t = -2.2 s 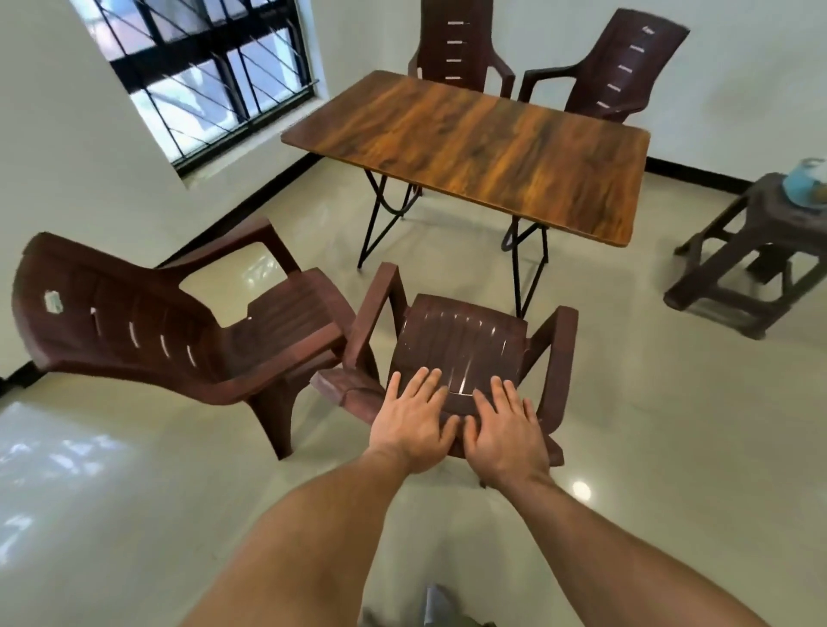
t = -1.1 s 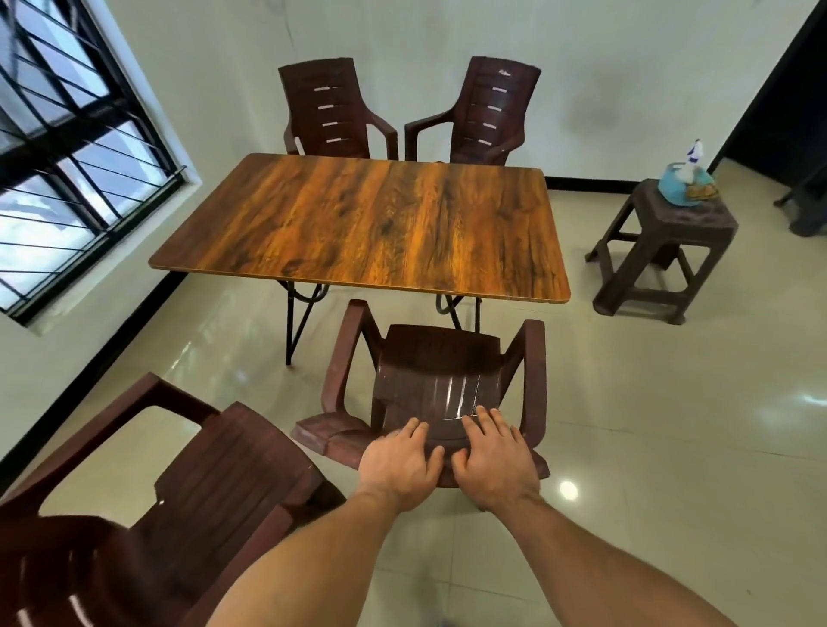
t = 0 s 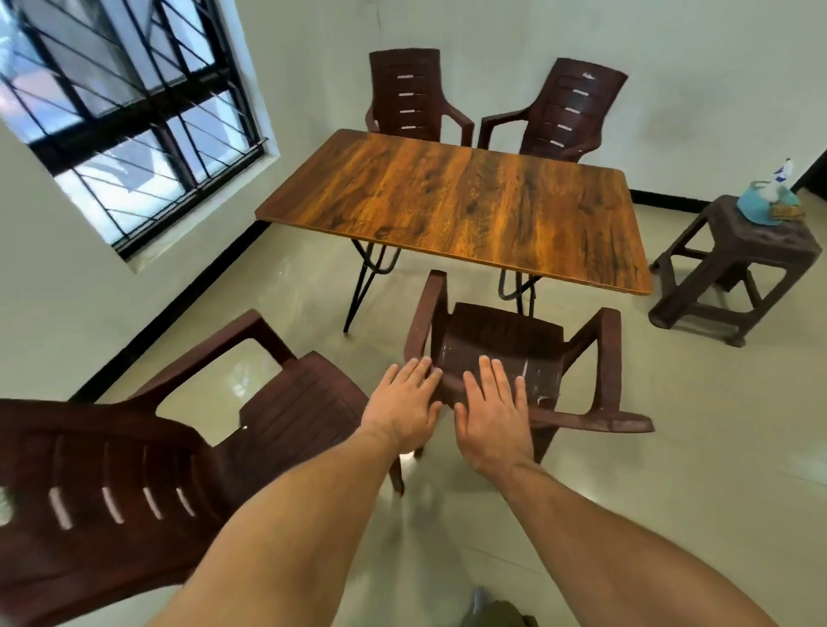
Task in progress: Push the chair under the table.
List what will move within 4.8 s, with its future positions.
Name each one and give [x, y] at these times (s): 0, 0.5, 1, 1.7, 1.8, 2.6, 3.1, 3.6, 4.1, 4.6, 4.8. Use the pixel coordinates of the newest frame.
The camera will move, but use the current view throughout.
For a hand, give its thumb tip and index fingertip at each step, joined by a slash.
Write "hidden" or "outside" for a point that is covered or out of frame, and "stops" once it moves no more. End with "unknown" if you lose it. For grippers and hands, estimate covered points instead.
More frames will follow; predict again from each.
maroon plastic armchair: [507, 362] [507, 362] [507, 362] [507, 362] [507, 362] [507, 362] [507, 362] [507, 362] [502, 372] [501, 379] [503, 381]
maroon plastic armchair: [213, 465] [213, 465] [216, 448] [233, 394] [246, 379] [262, 288] [262, 288] [280, 296] [311, 311] [315, 316] [315, 321]
left hand: [441, 397]/[437, 363] [67, 507]/[84, 468] [15, 507]/[12, 523] [140, 424]/[132, 451] [166, 406]/[160, 433] [254, 316]/[265, 300] [254, 304]/[264, 285] [269, 337]/[288, 328] [302, 337]/[316, 340] [296, 341]/[312, 343] [293, 343]/[310, 344]
right hand: [459, 400]/[467, 369] [48, 519]/[83, 483] outside/[0, 562] [132, 449]/[163, 462] [165, 427]/[192, 440] [270, 316]/[294, 293] [268, 302]/[298, 286] [354, 345]/[376, 319] [431, 373]/[424, 356] [427, 378]/[416, 366] [427, 382]/[417, 366]

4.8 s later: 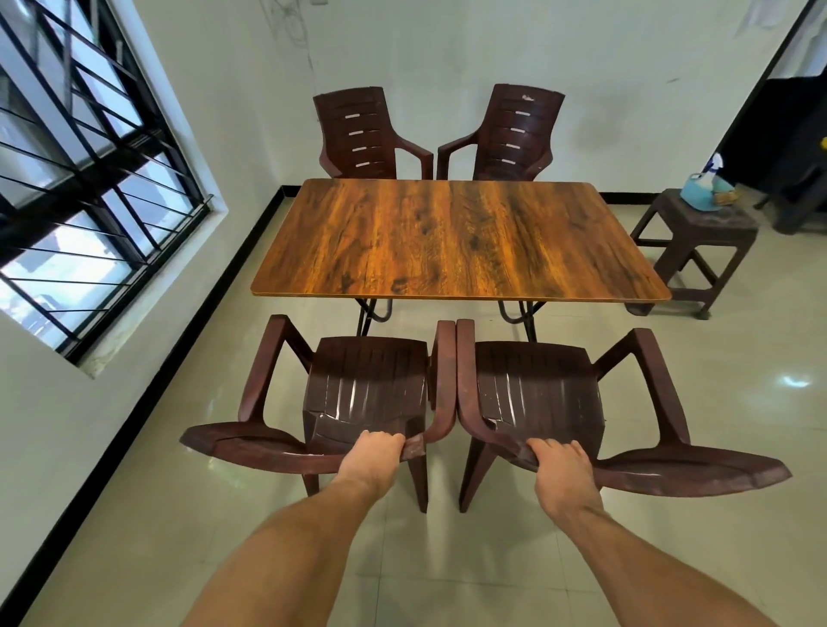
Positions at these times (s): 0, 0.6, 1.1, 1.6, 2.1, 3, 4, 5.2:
maroon plastic armchair: [548, 411] [547, 412] [547, 411] [552, 387] stops
maroon plastic armchair: [358, 401] [354, 404] [353, 404] [331, 330] stops
left hand: [384, 450]/[398, 444] [382, 459]/[396, 452] [404, 472]/[401, 440] [316, 414]/[311, 395] [215, 358]/[227, 341] [268, 248]/[289, 240] [320, 169]/[335, 174] [344, 99]/[348, 106]
right hand: [550, 460]/[527, 443] [554, 467]/[529, 444] [523, 466]/[527, 429] [341, 391]/[357, 363] [238, 351]/[258, 331] [273, 245]/[292, 241] [324, 164]/[336, 170] [341, 106]/[344, 112]

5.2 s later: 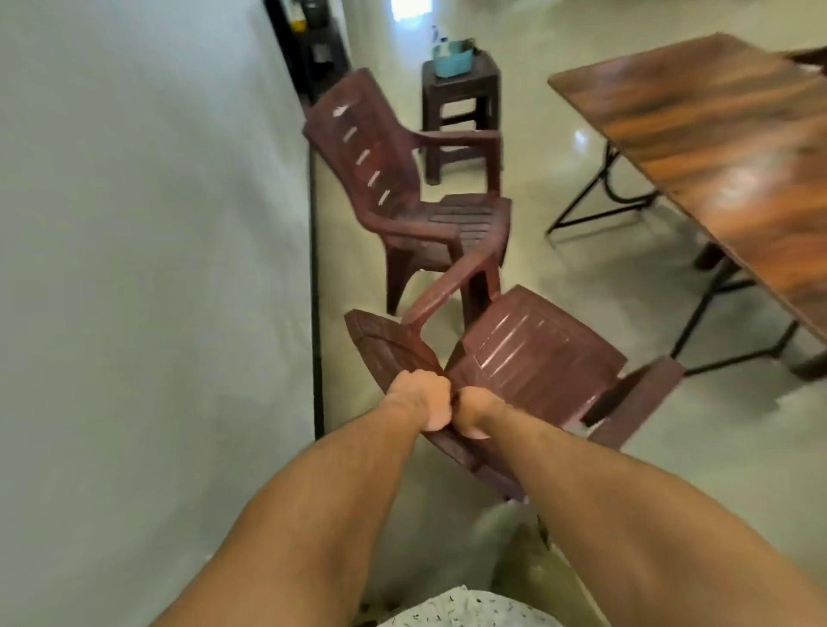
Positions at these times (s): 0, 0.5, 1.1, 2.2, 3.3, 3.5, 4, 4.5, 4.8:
maroon plastic armchair: [498, 375] [498, 374] [553, 305] [563, 308] [591, 313] stops
left hand: [446, 401]/[440, 399] [464, 421]/[443, 427] [540, 317]/[518, 324] [502, 254]/[480, 266] [525, 244]/[496, 259] [528, 245]/[499, 261] [501, 232]/[512, 234] [410, 134]/[427, 125] [361, 106]/[371, 103]
right hand: [459, 415]/[458, 413] [473, 424]/[477, 456] [563, 317]/[557, 348] [518, 323]/[517, 315] [538, 297]/[540, 281] [542, 298]/[545, 282] [496, 237]/[526, 242] [399, 138]/[421, 131] [350, 110]/[368, 104]

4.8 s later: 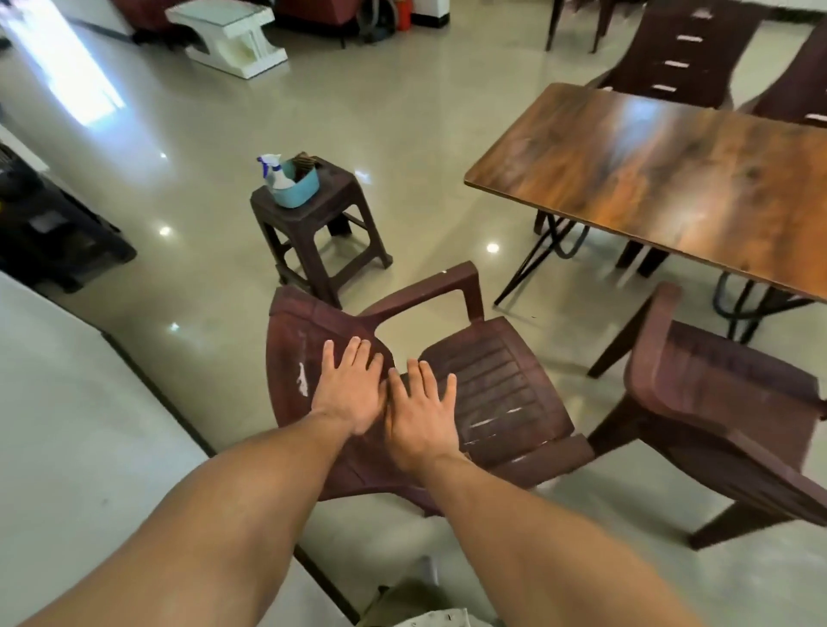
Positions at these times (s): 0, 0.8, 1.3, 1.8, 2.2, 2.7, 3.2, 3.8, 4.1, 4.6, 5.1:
maroon plastic armchair: [724, 420] [724, 420] [724, 420] [724, 420] [724, 420] [724, 420] [724, 420] [735, 425] [737, 427] [737, 430] [735, 435]
maroon plastic armchair: [433, 394] [417, 395] [433, 372] [464, 349] [483, 335] [501, 312] [507, 295] [512, 298] [516, 311] [517, 317] [513, 324]
left hand: [384, 375]/[378, 351] [312, 381]/[304, 371] [348, 371]/[331, 384] [426, 369]/[411, 377] [470, 364]/[454, 371] [499, 315]/[478, 328] [515, 305]/[500, 305] [543, 329]/[559, 331] [559, 353]/[581, 354] [561, 365]/[585, 365] [554, 375]/[577, 376]
right hand: [387, 401]/[393, 365] [288, 460]/[312, 445] [363, 454]/[368, 437] [453, 425]/[434, 392] [461, 399]/[479, 395] [488, 339]/[519, 351] [501, 314]/[525, 313] [755, 436]/[735, 433] [747, 433]/[725, 431] [740, 437]/[715, 430] [736, 450]/[713, 440]

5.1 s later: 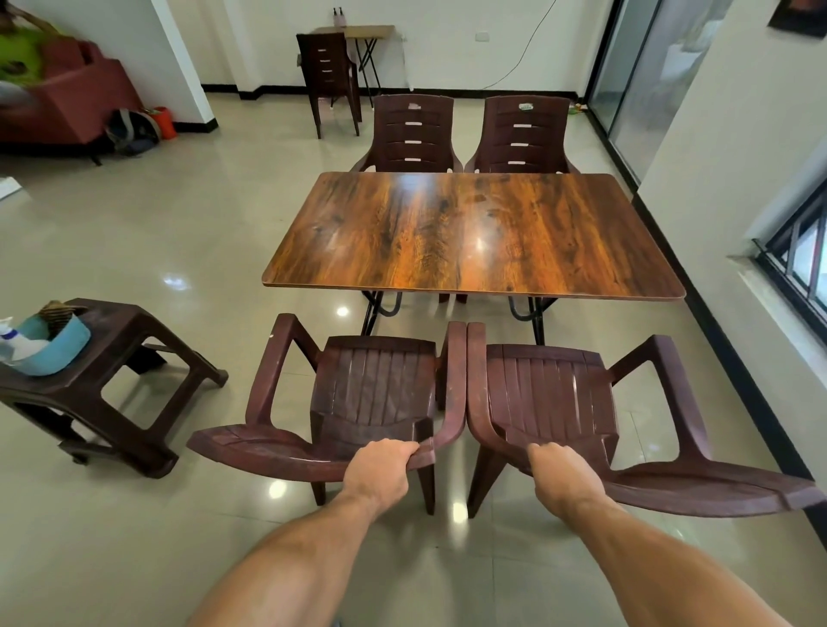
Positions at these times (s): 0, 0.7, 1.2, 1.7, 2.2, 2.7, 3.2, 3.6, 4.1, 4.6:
left hand: [393, 468]/[415, 456] [408, 463]/[426, 415] [397, 468]/[420, 424] [449, 447]/[423, 405] [393, 401]/[380, 365] [225, 362]/[225, 334] [209, 313]/[219, 296] [244, 256]/[256, 245] [291, 225]/[310, 220] [294, 210]/[311, 216]
right hand: [549, 463]/[534, 460] [531, 467]/[532, 417] [552, 474]/[528, 459] [509, 455]/[527, 411] [424, 397]/[437, 361] [255, 353]/[268, 332] [237, 314]/[253, 300] [255, 262]/[272, 253] [287, 227]/[307, 230] [292, 213]/[310, 221]

